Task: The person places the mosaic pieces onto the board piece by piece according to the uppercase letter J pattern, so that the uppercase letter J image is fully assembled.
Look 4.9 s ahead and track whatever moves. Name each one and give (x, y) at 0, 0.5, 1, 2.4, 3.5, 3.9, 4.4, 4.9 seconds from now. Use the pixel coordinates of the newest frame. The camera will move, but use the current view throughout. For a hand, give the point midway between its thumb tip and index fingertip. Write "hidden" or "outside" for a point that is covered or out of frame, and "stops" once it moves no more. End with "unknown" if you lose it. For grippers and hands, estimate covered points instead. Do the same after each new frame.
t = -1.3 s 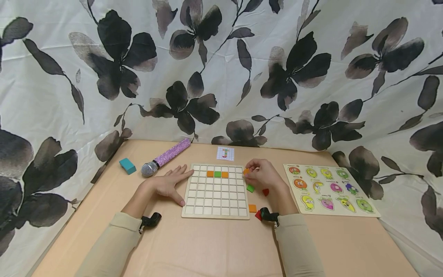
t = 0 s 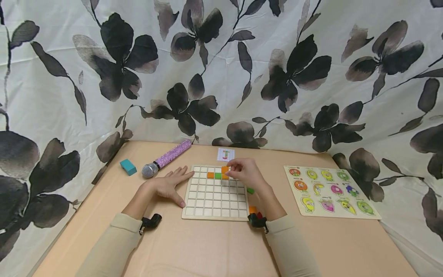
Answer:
orange square mosaic tile: (225, 169) (220, 175) (218, 179) stops
right hand: (225, 172) (220, 177) (218, 180) (217, 184) (217, 184) (216, 180) (223, 173) (232, 170)

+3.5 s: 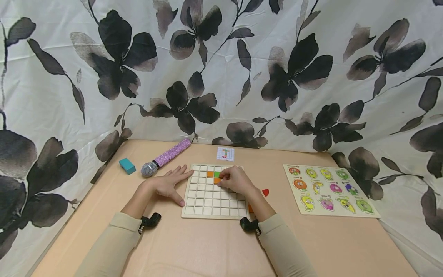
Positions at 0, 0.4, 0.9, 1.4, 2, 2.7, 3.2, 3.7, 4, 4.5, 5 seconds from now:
right hand: (217, 183) (216, 179) (222, 172) (231, 169) (242, 169) (247, 179) (249, 188) (248, 190) (248, 190) (249, 188) (249, 185)

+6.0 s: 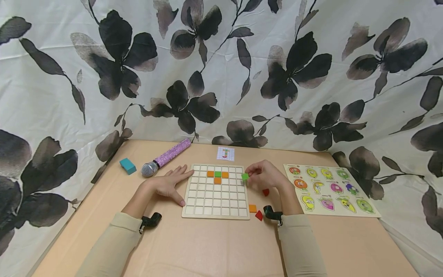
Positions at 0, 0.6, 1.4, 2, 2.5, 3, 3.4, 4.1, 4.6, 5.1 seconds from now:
green square mosaic tile: (245, 177) (237, 170) (226, 168) (221, 175) (219, 183) (218, 186) stops
right hand: (246, 178) (237, 173) (226, 170) (220, 177) (218, 184) (217, 188) (216, 189) (216, 189) (226, 181) (240, 183)

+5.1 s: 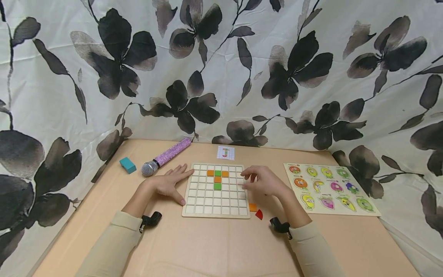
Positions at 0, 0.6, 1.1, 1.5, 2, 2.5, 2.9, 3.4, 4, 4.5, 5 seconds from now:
orange square mosaic tile: (253, 208) (253, 208) (252, 207) (252, 206) (252, 202) (252, 199) (251, 193) (251, 182) (248, 164) (241, 157) (231, 163)
right hand: (241, 183) (249, 201) (251, 207) (250, 207) (251, 205) (250, 201) (248, 195) (251, 182) (248, 167) (241, 160) (230, 166)

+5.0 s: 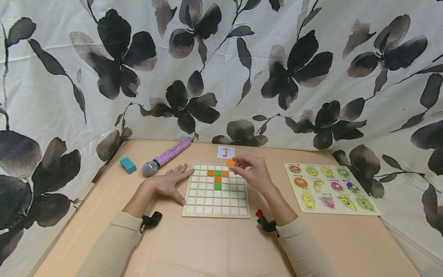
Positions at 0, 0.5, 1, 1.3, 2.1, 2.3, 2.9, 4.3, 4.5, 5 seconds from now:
orange square mosaic tile: (230, 163) (222, 170) (220, 178) (219, 181) (218, 191) stops
right hand: (230, 165) (221, 172) (219, 179) (218, 182) (217, 195) (217, 196) (216, 197) (216, 196) (217, 191) (228, 181)

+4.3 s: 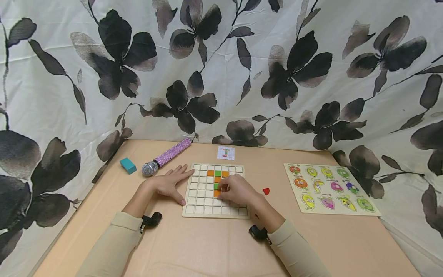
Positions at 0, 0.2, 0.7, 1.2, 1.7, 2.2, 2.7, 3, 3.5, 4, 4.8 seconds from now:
red quarter-circle mosaic tile: (266, 191) (266, 191) (266, 191) (266, 191) (266, 191) (266, 191) (266, 191) (266, 191) (266, 189) (265, 188) (257, 181)
right hand: (216, 196) (217, 191) (228, 181) (242, 176) (257, 176) (266, 184) (265, 192) (265, 192) (263, 194) (262, 194) (255, 183)

